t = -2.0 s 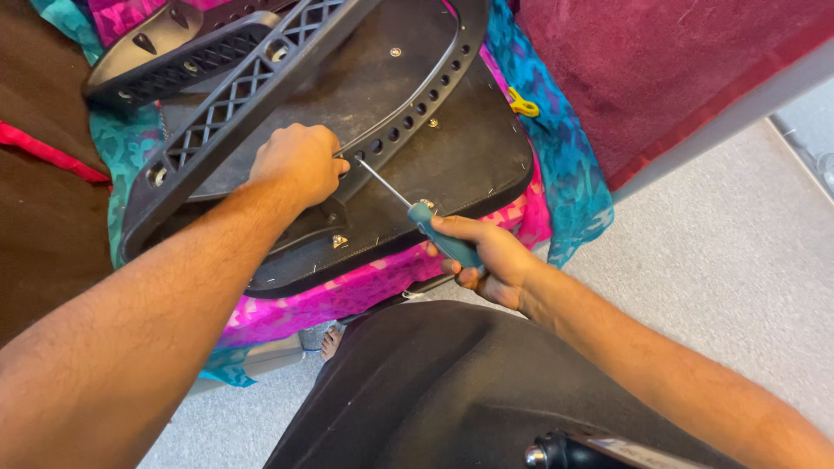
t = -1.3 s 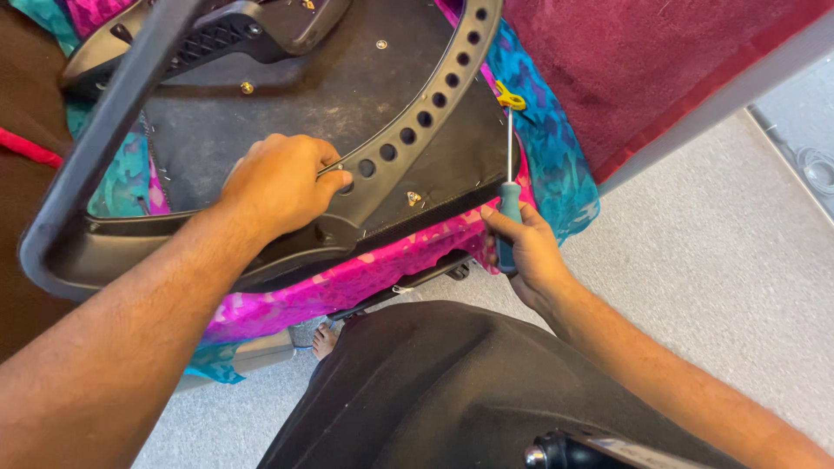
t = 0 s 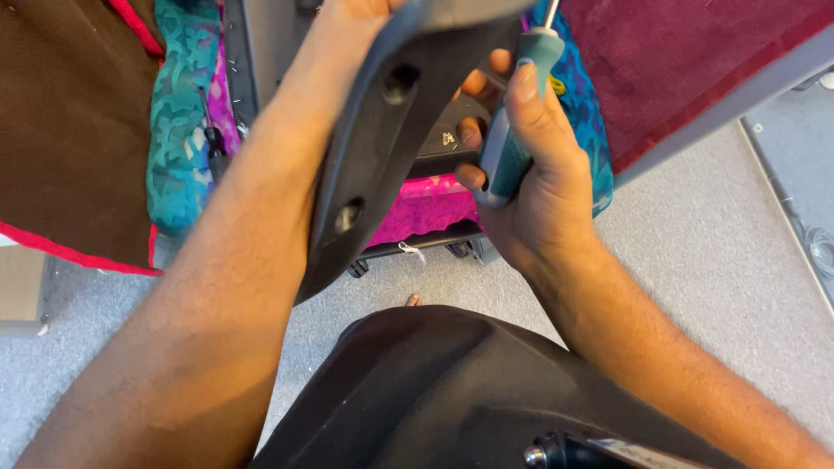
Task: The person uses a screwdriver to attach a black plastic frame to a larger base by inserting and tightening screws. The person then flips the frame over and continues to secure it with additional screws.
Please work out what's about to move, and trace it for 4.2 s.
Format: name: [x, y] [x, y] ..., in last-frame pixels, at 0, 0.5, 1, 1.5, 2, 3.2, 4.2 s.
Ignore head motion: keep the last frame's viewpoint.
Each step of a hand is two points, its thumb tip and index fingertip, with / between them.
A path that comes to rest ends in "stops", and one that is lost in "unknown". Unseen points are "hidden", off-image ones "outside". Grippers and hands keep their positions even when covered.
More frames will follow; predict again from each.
black plastic loop armrest with silver trim: [371, 117] [364, 156] [412, 282] [414, 230] [389, 237] [394, 219] [331, 132]
teal-handled screwdriver: [532, 72] [676, 79] [598, 216] [564, 193] [501, 195] [570, 131] [471, 158]
left hand: outside/[457, 39] outside/[474, 49] [514, 175]/[515, 238] [290, 107]/[320, 170] [301, 203]/[302, 186] [356, 193]/[326, 175] [213, 38]/[176, 35]
right hand: [538, 81]/[499, 66] [602, 75]/[635, 75] [592, 282]/[617, 213] [531, 245]/[543, 209] [478, 246]/[493, 212] [550, 200]/[561, 153] [445, 193]/[450, 188]

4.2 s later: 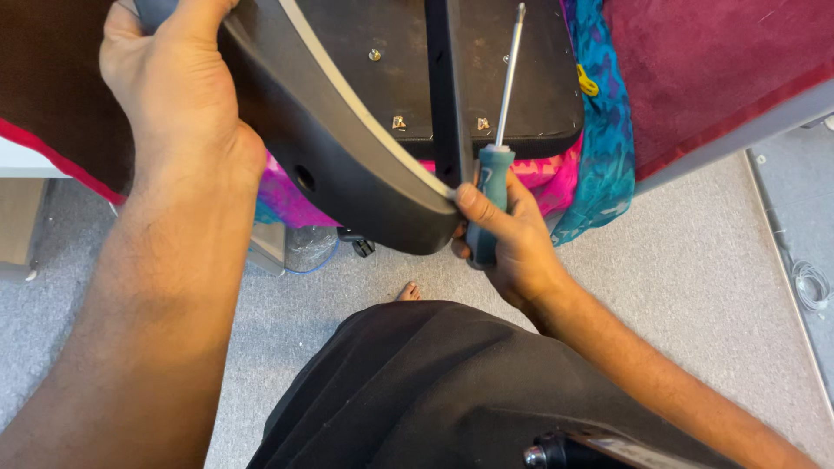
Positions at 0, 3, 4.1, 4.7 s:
black plastic loop armrest with silver trim: [352, 111] hidden [372, 204] [377, 204]
teal-handled screwdriver: [496, 156] [488, 82] [542, 148] [508, 142]
right hand: [465, 191]/[468, 185] [495, 23]/[484, 26] [509, 193]/[518, 189] [481, 166]/[490, 176]

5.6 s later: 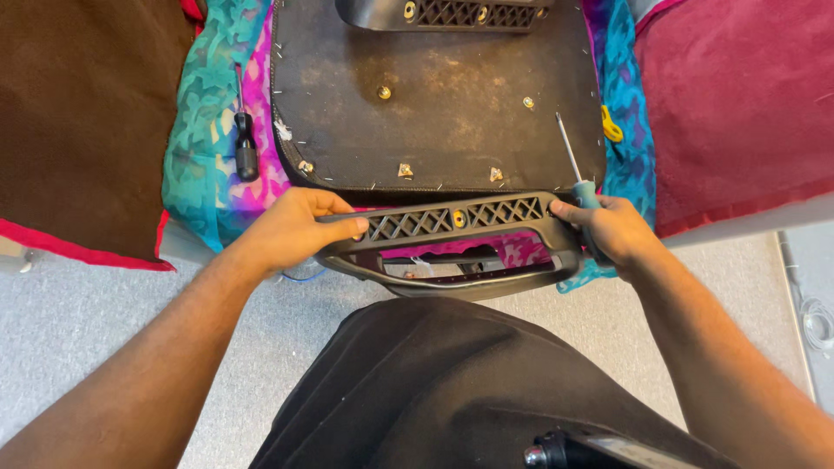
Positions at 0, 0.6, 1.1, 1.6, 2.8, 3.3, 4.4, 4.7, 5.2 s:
black plastic loop armrest with silver trim: [450, 245] [407, 243] [453, 74] hidden [391, 34] stops
teal-handled screwdriver: [582, 190] [539, 204] outside [650, 73] [564, 134] stops
brass screw: [405, 169] [405, 169] [405, 169] [405, 169] [395, 176] stops
left hand: [360, 229]/[357, 227] [320, 224]/[300, 230] outside unknown
right hand: [555, 206]/[559, 217] [509, 218]/[514, 232] outside [614, 93]/[617, 88] [473, 194]/[486, 190] [471, 196]/[484, 177] stops

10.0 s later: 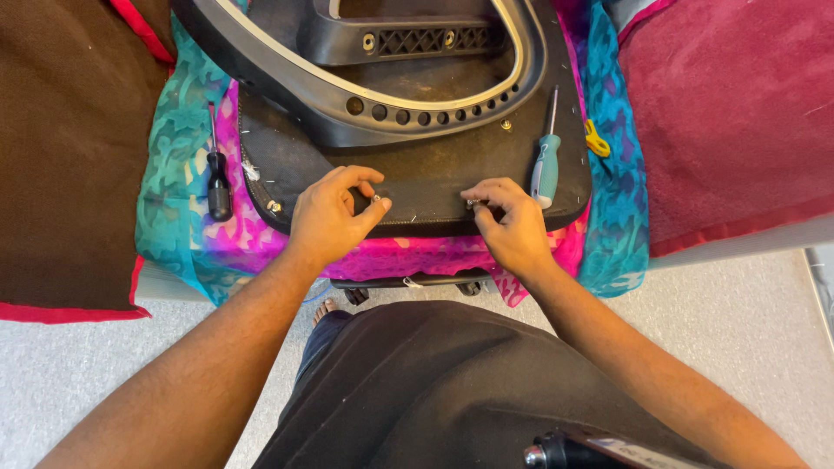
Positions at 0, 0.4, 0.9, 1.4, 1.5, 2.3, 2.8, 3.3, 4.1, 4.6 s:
left hand: [383, 207]/[376, 189] [385, 205]/[372, 196] [385, 206]/[372, 186] [385, 207]/[371, 193] [378, 213]/[377, 191] [381, 205]/[364, 195] [378, 207]/[366, 194] [381, 208]/[366, 195] [380, 216]/[374, 192] [386, 209]/[362, 201]

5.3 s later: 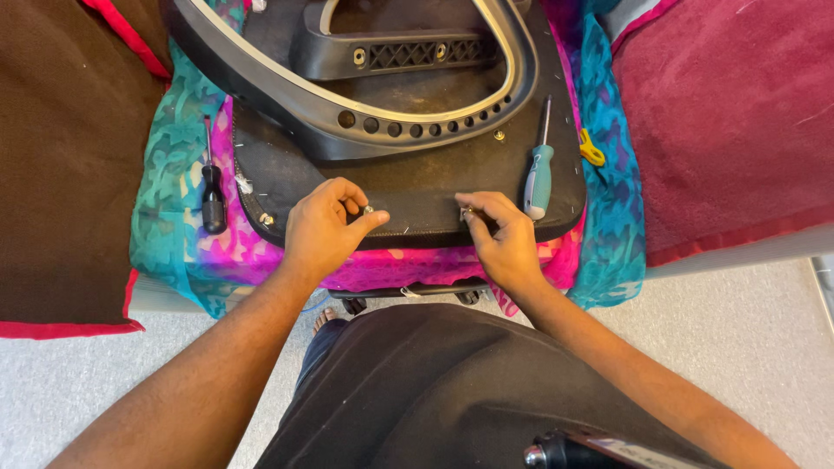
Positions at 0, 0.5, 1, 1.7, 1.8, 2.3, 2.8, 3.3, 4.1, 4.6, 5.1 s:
brass screw: [369, 210] [370, 210] [371, 213] [372, 215] [373, 215] [374, 219] [367, 204] [338, 181] [328, 181] stops
brass screw: [465, 211] [465, 210] [469, 211] [465, 216] [466, 216] [469, 213] [468, 213] [472, 163] [465, 173] stops
left hand: [383, 218]/[361, 204] [379, 218]/[361, 210] [376, 220]/[369, 209] [379, 222]/[364, 215] [380, 222]/[363, 216] [375, 222]/[375, 203] [370, 198]/[358, 202] [332, 173]/[322, 170] [273, 230]/[272, 212] [287, 230]/[269, 221] [282, 224]/[267, 224]
right hand: [464, 217]/[462, 196] [466, 213]/[467, 203] [460, 219]/[471, 210] [468, 218]/[467, 207] [469, 218]/[466, 206] [459, 218]/[474, 206] [473, 216]/[468, 203] [467, 167]/[477, 155] [429, 247]/[426, 226] [420, 246]/[418, 220] [418, 229]/[421, 213]

